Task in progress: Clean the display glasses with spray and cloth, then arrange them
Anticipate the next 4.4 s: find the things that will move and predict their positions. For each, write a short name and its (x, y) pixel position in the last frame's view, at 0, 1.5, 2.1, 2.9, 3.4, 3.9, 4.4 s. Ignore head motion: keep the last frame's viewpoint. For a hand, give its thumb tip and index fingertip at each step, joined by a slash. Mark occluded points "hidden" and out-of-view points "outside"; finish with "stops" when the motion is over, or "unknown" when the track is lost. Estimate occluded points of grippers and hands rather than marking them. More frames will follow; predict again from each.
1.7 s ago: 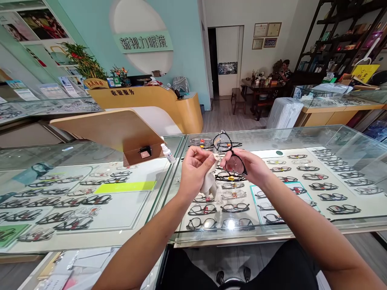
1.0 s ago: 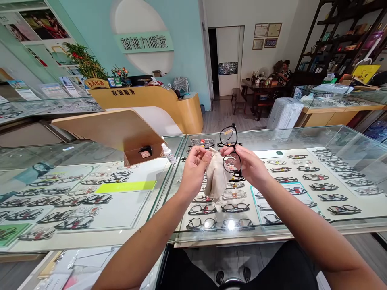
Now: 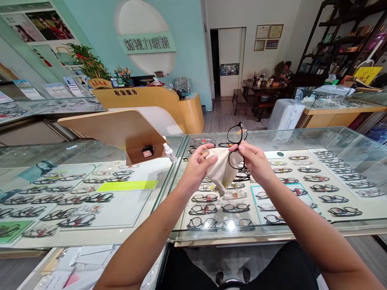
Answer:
black round-framed glasses: (238, 147) (230, 151) (233, 149) (230, 150) (227, 152) (222, 157) (227, 153)
beige cleaning cloth: (220, 168) (229, 181) (228, 179) (229, 178) (228, 179) (219, 181) (227, 184)
left hand: (220, 156)/(214, 148) (236, 171)/(231, 167) (229, 164)/(221, 157) (235, 170)/(229, 160) (236, 172)/(231, 161) (224, 160)/(221, 162) (226, 162)/(223, 171)
right hand: (238, 145)/(230, 151) (232, 154)/(221, 156) (234, 151)/(223, 155) (233, 151)/(224, 157) (229, 154)/(220, 159) (224, 164)/(222, 179) (230, 154)/(217, 159)

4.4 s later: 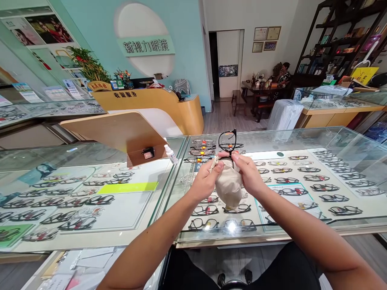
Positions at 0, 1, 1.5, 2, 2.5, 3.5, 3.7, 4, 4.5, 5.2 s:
black round-framed glasses: (228, 153) (228, 154) (227, 156) (226, 153) (226, 167) (228, 169) (225, 171) (226, 174) (224, 174) (237, 160)
beige cleaning cloth: (229, 184) (227, 183) (224, 183) (223, 180) (217, 180) (216, 182) (214, 183) (215, 184) (213, 183) (207, 184)
left hand: (227, 162)/(224, 171) (229, 163)/(231, 169) (228, 163)/(226, 160) (214, 152)/(221, 161) (215, 152)/(210, 165) (224, 160)/(216, 164) (230, 168)/(215, 165) (217, 155)/(211, 169) (212, 153)/(209, 168) (215, 151)/(210, 159)
right hand: (231, 154)/(218, 160) (230, 154)/(222, 162) (225, 160)/(224, 171) (229, 158)/(221, 163) (222, 170)/(233, 179) (227, 168)/(227, 177) (223, 173)/(225, 182) (223, 176)/(223, 183) (222, 174)/(221, 185) (241, 156)/(236, 167)

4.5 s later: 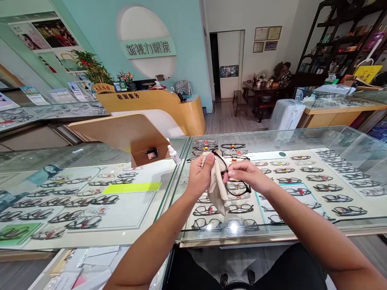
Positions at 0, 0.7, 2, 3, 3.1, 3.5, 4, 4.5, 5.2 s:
black round-framed glasses: (228, 173) (240, 160) (215, 74) (221, 84) (220, 83) (224, 86) (227, 91) (228, 93) (227, 96)
beige cleaning cloth: (216, 183) (211, 184) (161, 110) (179, 108) (178, 108) (179, 109) (183, 110) stops
left hand: (216, 153)/(212, 168) (218, 151)/(213, 159) (215, 99)/(157, 48) (210, 102)/(186, 80) (209, 104)/(186, 78) (210, 105)/(192, 80) (217, 107)/(196, 90) (218, 108)/(199, 92) (218, 105)/(197, 93)
right hand: (226, 174)/(224, 184) (245, 156)/(240, 167) (253, 107)/(275, 36) (244, 100)/(252, 76) (244, 99)/(250, 76) (246, 102)/(249, 80) (241, 105)/(251, 88) (241, 105)/(253, 93) (238, 112)/(248, 105)

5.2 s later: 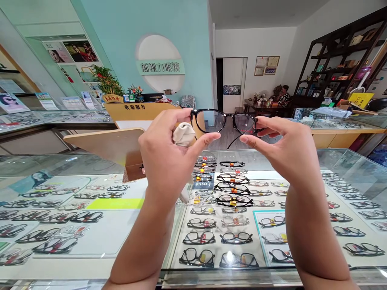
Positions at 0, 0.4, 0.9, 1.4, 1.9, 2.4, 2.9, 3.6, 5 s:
black round-framed glasses: (228, 121) (228, 121) (229, 122) (232, 117) (233, 116) (234, 116) (233, 113) (234, 116) (238, 116)
beige cleaning cloth: (184, 136) (183, 136) (184, 136) (189, 134) (190, 134) (195, 135) (196, 135) (192, 137) (191, 137)
left hand: (219, 131)/(198, 117) (219, 131)/(197, 120) (221, 131)/(197, 121) (221, 130)/(202, 119) (224, 131)/(203, 120) (226, 132)/(206, 114) (228, 128)/(203, 104) (225, 138)/(196, 100) (227, 148)/(195, 94)
right hand: (239, 136)/(250, 129) (239, 136)/(249, 129) (240, 135)/(248, 127) (246, 127)/(257, 112) (248, 127)/(258, 108) (251, 129)/(263, 103) (249, 128)/(261, 96) (278, 107)/(266, 103) (282, 104)/(273, 107)

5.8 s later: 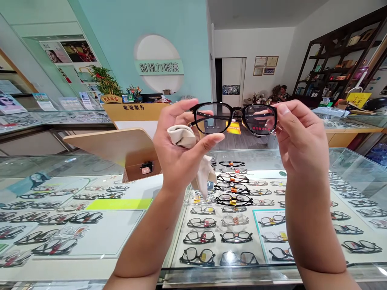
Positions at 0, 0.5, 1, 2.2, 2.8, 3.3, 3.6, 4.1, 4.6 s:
black round-framed glasses: (236, 118) (234, 120) (233, 117) (243, 106) (251, 105) (221, 127) (179, 158) (182, 186) (179, 190)
beige cleaning cloth: (186, 142) (187, 144) (200, 165) (200, 181) (199, 179) (166, 156) (151, 157) (138, 156) (133, 158)
left hand: (218, 146)/(197, 100) (227, 145)/(198, 100) (214, 140)/(195, 99) (209, 111)/(214, 118) (223, 119)/(231, 136) (137, 92)/(158, 109) (92, 90)/(118, 106) (56, 94)/(86, 106) (43, 86)/(99, 107)
right hand: (277, 105)/(270, 112) (261, 110)/(261, 121) (264, 109)/(262, 119) (254, 119)/(246, 113) (242, 134)/(236, 133) (223, 139)/(228, 143) (200, 160)/(205, 162) (192, 191)/(198, 190) (186, 198)/(198, 193)

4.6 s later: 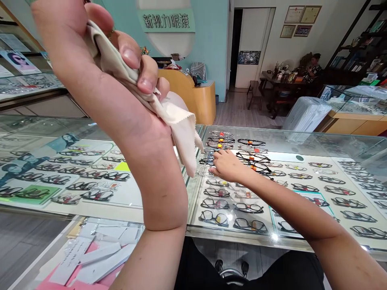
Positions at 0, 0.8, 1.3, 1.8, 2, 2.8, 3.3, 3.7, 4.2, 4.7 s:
black round-framed glasses: (209, 162) (221, 161) stops
beige cleaning cloth: (171, 118) (177, 117) (196, 125) (221, 146) (229, 146) (229, 143) (227, 147) (223, 135) (230, 136) (238, 137)
gray thin-framed glasses: (221, 136) (221, 136) (219, 135) (253, 85) (236, 82) (258, 101) (260, 99) (258, 98) (276, 89) (297, 78)
right hand: (206, 170)/(216, 167) (205, 162)/(215, 157) (209, 143)/(218, 143) (269, 102)/(255, 88) (264, 115)/(258, 79) (281, 91)/(268, 104) (280, 92)/(269, 101) (278, 96)/(272, 106) (302, 80)/(285, 94) (320, 73)/(303, 81)

